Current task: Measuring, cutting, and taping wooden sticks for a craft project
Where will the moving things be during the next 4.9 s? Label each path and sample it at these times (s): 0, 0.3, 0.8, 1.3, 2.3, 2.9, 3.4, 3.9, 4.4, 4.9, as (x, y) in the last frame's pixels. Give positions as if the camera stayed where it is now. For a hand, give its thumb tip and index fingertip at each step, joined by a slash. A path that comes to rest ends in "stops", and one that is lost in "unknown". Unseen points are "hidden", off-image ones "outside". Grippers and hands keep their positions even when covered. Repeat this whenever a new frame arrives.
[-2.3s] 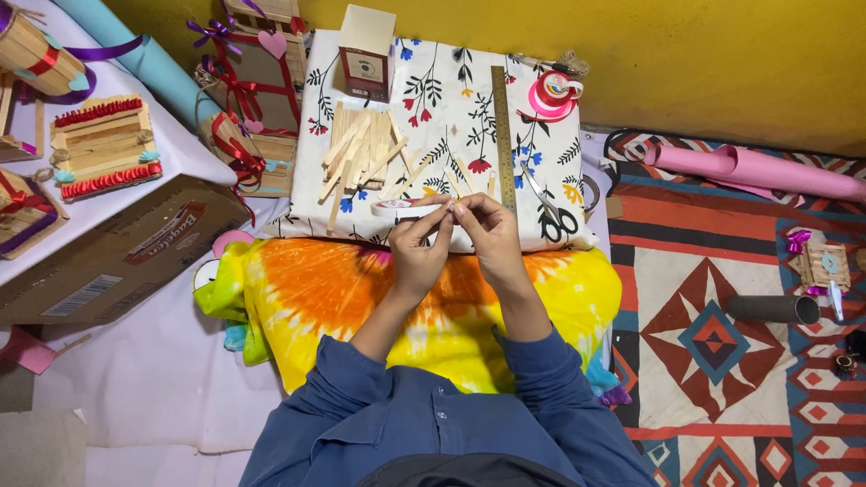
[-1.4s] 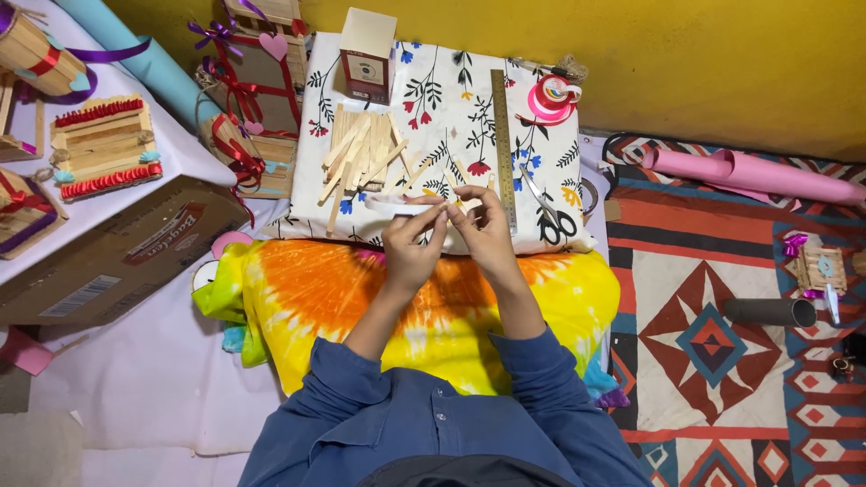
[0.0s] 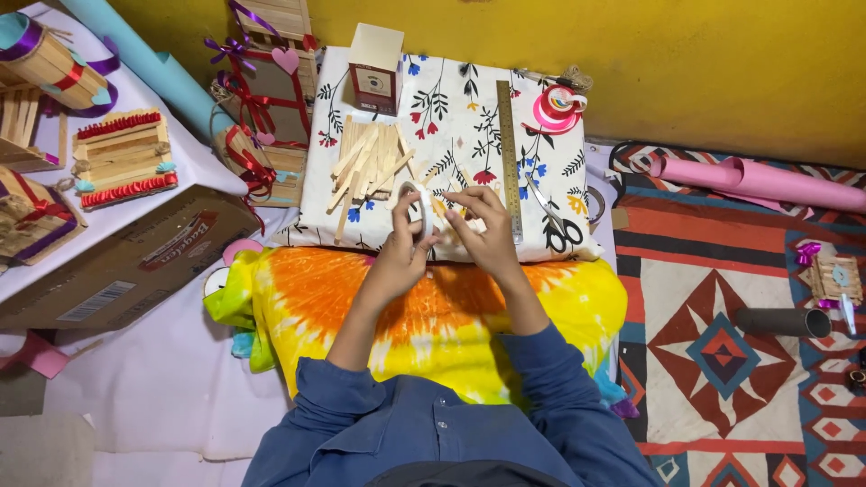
white tape roll: (417, 211) (430, 217) (437, 215) (437, 216) (437, 215) (439, 215) (439, 214) (444, 214) (407, 197) (408, 194)
black-handled scissors: (553, 221) (553, 221) (553, 221) (553, 220) (485, 251) (487, 247) (490, 246) (501, 235) (522, 232) (494, 250)
left hand: (434, 240)/(418, 199) (448, 246)/(438, 201) (451, 241)/(452, 214) (440, 231)/(449, 224) (442, 230)/(456, 229) (443, 229)/(452, 214) (446, 228)/(447, 215) (448, 228)/(446, 223) (415, 224)/(415, 220) (444, 230)/(444, 226)
right hand: (446, 211)/(444, 192) (447, 220)/(443, 216) (490, 218)/(490, 191) (558, 246)/(569, 243) (493, 285)/(504, 259) (499, 283)/(509, 253) (503, 272)/(511, 257) (512, 263)/(520, 251) (531, 259)/(541, 245) (510, 270)/(517, 255)

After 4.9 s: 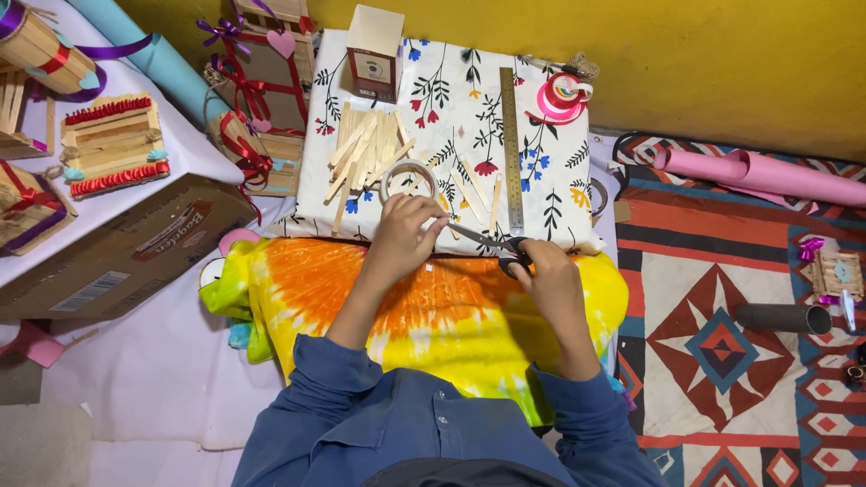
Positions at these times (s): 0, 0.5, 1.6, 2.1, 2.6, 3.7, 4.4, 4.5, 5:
black-handled scissors: (497, 245) (556, 221) (562, 205) stops
wooden popsicle stick: (448, 216) (448, 216) hidden (444, 209) (477, 202) (431, 247) (422, 246) (423, 245) (441, 231)
left hand: (447, 224)/(446, 219) (439, 215)/(451, 213) (450, 227)/(472, 216) (420, 225)/(429, 213) (433, 225)/(436, 215) (472, 236)/(449, 221) (469, 238)/(441, 209) (467, 238)/(440, 207) (460, 232)/(450, 210)
right hand: (513, 265)/(520, 250) (553, 246)/(566, 239) (476, 222)/(474, 219) (450, 240)/(452, 216) (499, 224)/(498, 218) (473, 237)/(476, 233) (496, 236)/(501, 210) (483, 238)/(484, 221) (483, 228)/(479, 233)

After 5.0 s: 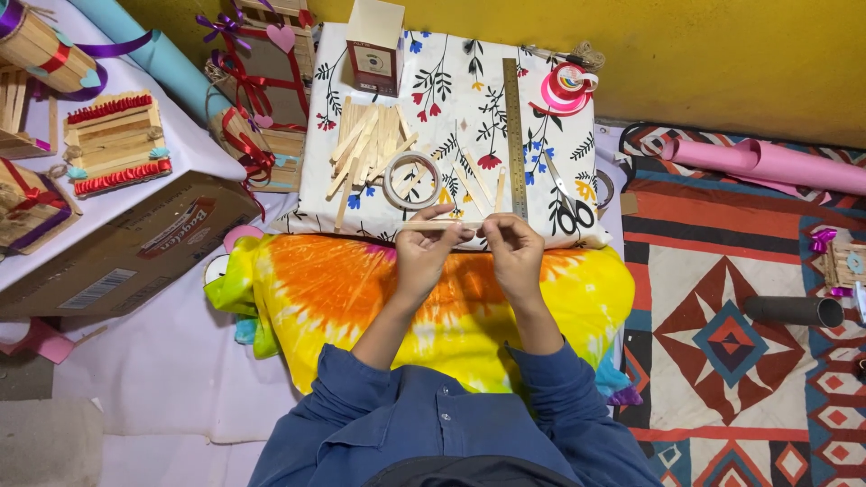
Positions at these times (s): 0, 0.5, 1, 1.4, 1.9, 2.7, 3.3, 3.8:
white tape roll: (413, 180) (413, 180) (413, 180) (413, 180) (413, 180) (450, 134) (458, 113) (459, 114)
wooden popsicle stick: (444, 226) (447, 217) (447, 211) (449, 211) (449, 219) (522, 194) (514, 193) (484, 198)
left hand: (463, 227)/(452, 205) (444, 213)/(456, 205) (431, 206)/(436, 198) (432, 207)/(425, 194) (409, 205)/(429, 203) (436, 141)/(423, 124) (444, 121)/(432, 110) (471, 195)/(474, 187)
right hand: (486, 223)/(483, 228) (497, 216)/(485, 228) (481, 220)/(479, 223) (482, 222)/(481, 226) (471, 234)/(470, 232) (539, 217)/(536, 215) (533, 215)/(530, 212) (501, 221)/(499, 217)

